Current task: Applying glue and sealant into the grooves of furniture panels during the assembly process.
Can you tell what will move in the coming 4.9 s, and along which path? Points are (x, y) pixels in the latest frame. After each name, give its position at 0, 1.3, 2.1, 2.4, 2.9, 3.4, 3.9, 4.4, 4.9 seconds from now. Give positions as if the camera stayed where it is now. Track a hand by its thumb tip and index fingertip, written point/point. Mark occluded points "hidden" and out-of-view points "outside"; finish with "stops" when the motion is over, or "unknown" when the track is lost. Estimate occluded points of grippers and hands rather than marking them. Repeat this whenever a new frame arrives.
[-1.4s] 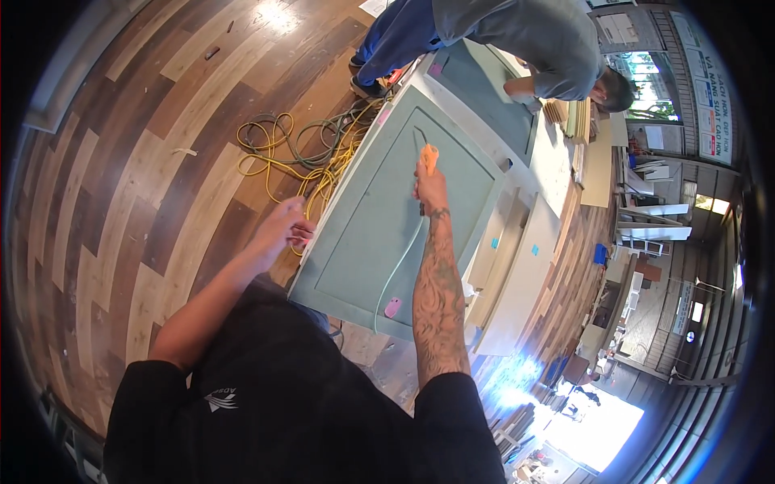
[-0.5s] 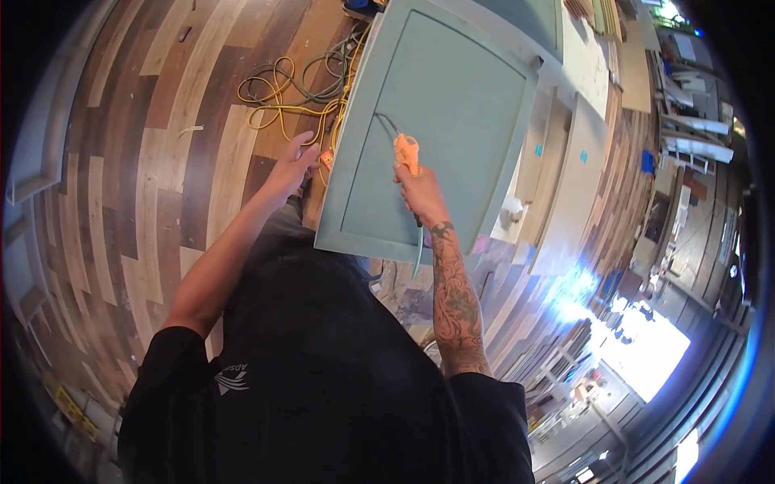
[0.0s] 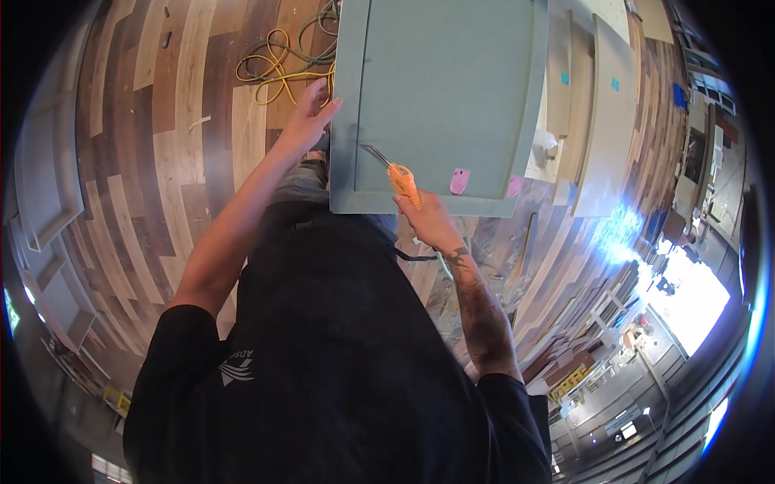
orange air blow gun: (403, 183) (450, 240) (458, 237) (459, 236) (519, 237) (531, 173) (547, 48) (511, 21) outside
pink sticker label: (459, 181) (441, 181) (446, 169) (445, 134) (253, 128) hidden hidden hidden hidden
left hand: (339, 102)/(324, 83) (425, 193)/(442, 191) (453, 172)/(464, 167) (457, 136)/(466, 129) (259, 117)/(266, 118) (255, 221)/(254, 216) (253, 182)/(249, 169) (273, 175)/(269, 161) (375, 176)/(348, 120)
right hand: (399, 197)/(405, 206) (446, 249)/(451, 253) (454, 247)/(458, 251) (457, 244)/(459, 249) (508, 249)/(510, 262) (516, 181)/(518, 190) (532, 49)/(529, 59) (492, 22)/(489, 31) outside/(418, 10)

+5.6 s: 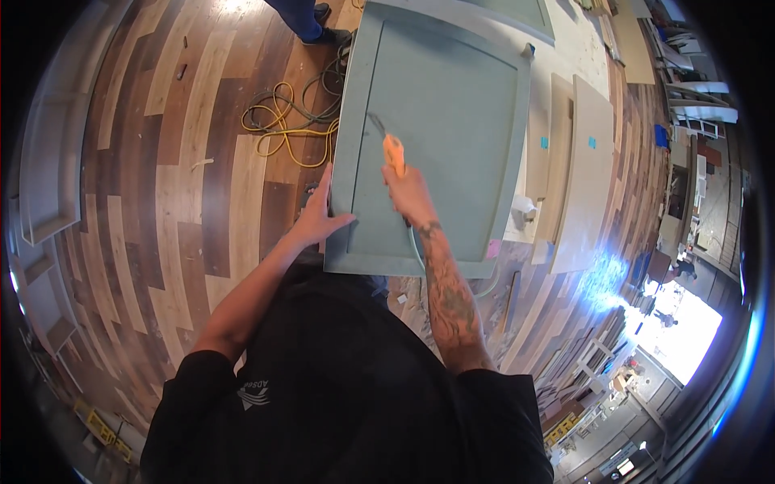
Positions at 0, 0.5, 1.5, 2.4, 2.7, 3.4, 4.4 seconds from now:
orange air blow gun: (394, 154) (381, 292) (486, 271) (444, 210) (491, 326) hidden hidden
white glue bottle: (523, 204) (523, 204) (523, 204) (523, 204) (523, 204) (523, 204) (537, 213)
left hand: (351, 217)/(330, 162) (354, 179)/(329, 129) (381, 276)/(401, 253) (413, 270)/(428, 241) (382, 299)/(405, 277) (300, 178)/(308, 168) (328, 199)/(310, 179)
right hand: (383, 167)/(388, 183) (378, 299)/(385, 301) (477, 275)/(478, 283) (446, 227)/(438, 225) (478, 323)/(479, 320) (334, 329)/(335, 324) (497, 204)/(514, 201)

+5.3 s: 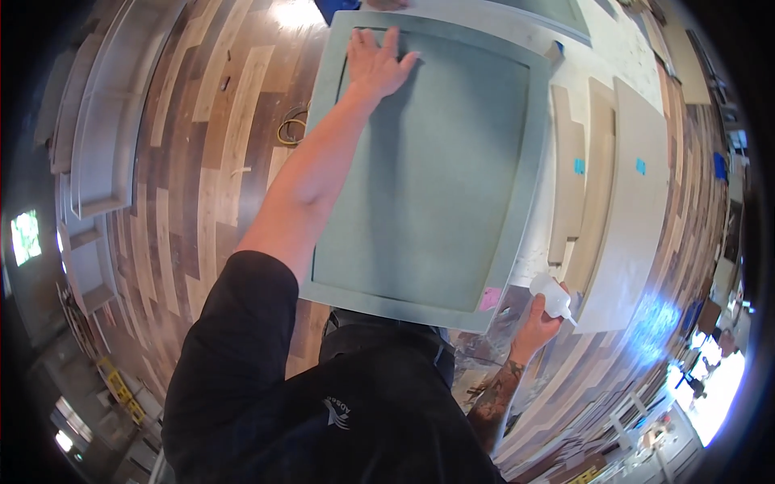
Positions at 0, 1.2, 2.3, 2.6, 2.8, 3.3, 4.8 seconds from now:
white glue bottle: (551, 295) (362, 75) (342, 59) (341, 58) (341, 58) (340, 61) (336, 74)
left hand: (413, 55)/(390, 25) (325, 209)/(293, 179) (328, 210)/(299, 182) unknown
right hand: (539, 292)/(560, 282) (356, 81)/(390, 76) (337, 65)/(381, 63) (341, 68)/(379, 60) (340, 69)/(376, 58) (341, 72)/(375, 63) (338, 85)/(369, 73)

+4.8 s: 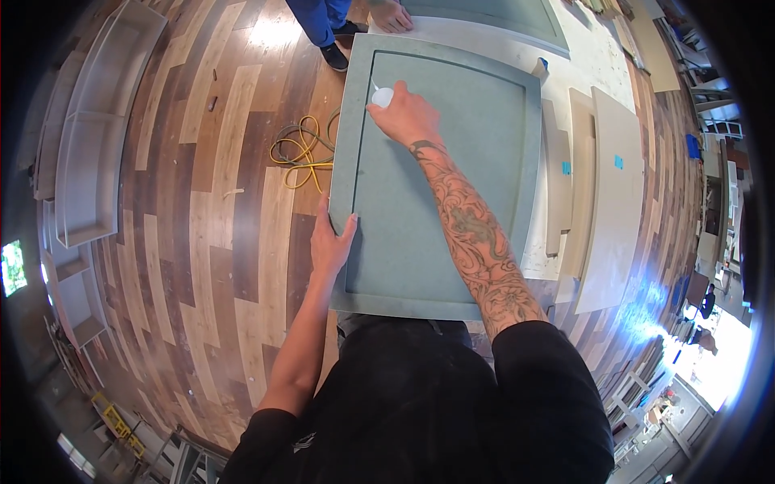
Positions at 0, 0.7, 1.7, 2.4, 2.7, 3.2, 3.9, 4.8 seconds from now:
white glue bottle: (383, 97) (380, 104) (379, 113) (377, 120) (375, 123) (375, 127) (373, 135) (370, 146)
left hand: (353, 217)/(323, 192) (342, 210)/(321, 191) (339, 206)/(321, 188) (339, 204)/(320, 186) (337, 203)/(320, 184) (337, 203)/(319, 185) (335, 201)/(318, 182) (330, 199)/(319, 183)
right hand: (373, 106)/(397, 96) (371, 113)/(395, 102) (369, 122)/(394, 111) (367, 129)/(392, 119) (366, 132)/(390, 122) (365, 137)/(390, 125) (367, 146)/(388, 135) (363, 158)/(385, 146)

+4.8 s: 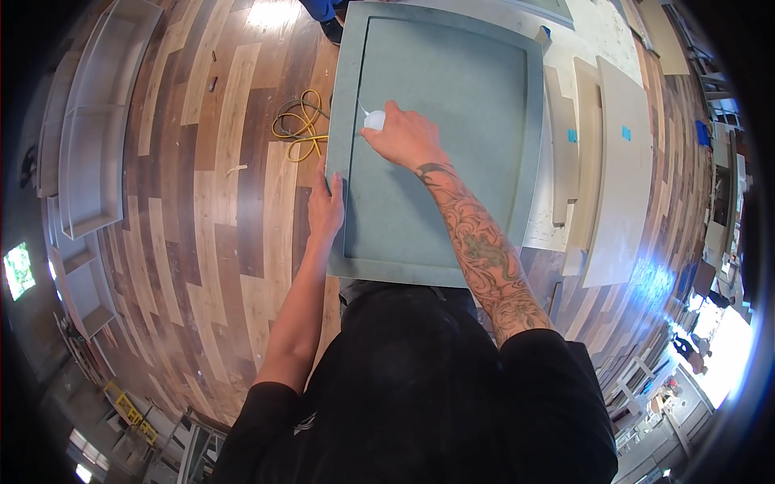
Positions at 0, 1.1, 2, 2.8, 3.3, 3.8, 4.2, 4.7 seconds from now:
white glue bottle: (375, 120) (379, 117) (375, 131) (374, 141) (373, 147) (373, 152) (372, 156) (371, 164)
right hand: (369, 132)/(391, 120) (369, 128)/(395, 117) (366, 142)/(391, 131) (364, 151)/(390, 141) (364, 158)/(389, 147) (365, 162)/(389, 152) (364, 167)/(388, 156) (363, 175)/(387, 164)

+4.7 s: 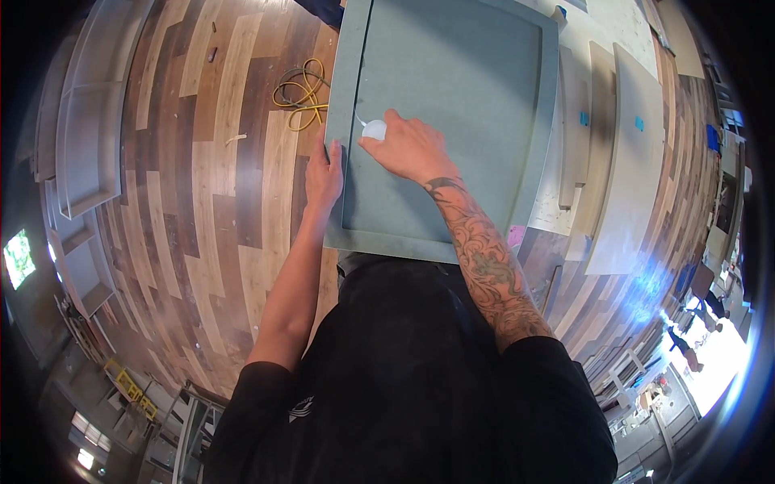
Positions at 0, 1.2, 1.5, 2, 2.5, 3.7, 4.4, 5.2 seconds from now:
white glue bottle: (374, 131) (374, 149) (373, 154) (378, 148) (377, 163) (374, 177) (375, 183) (372, 192)
right hand: (365, 141)/(390, 132) (365, 160)/(391, 148) (364, 165)/(391, 154) (370, 159)/(395, 149) (370, 174)/(394, 162) (367, 188)/(392, 174) (366, 195)/(391, 180) (365, 203)/(389, 189)

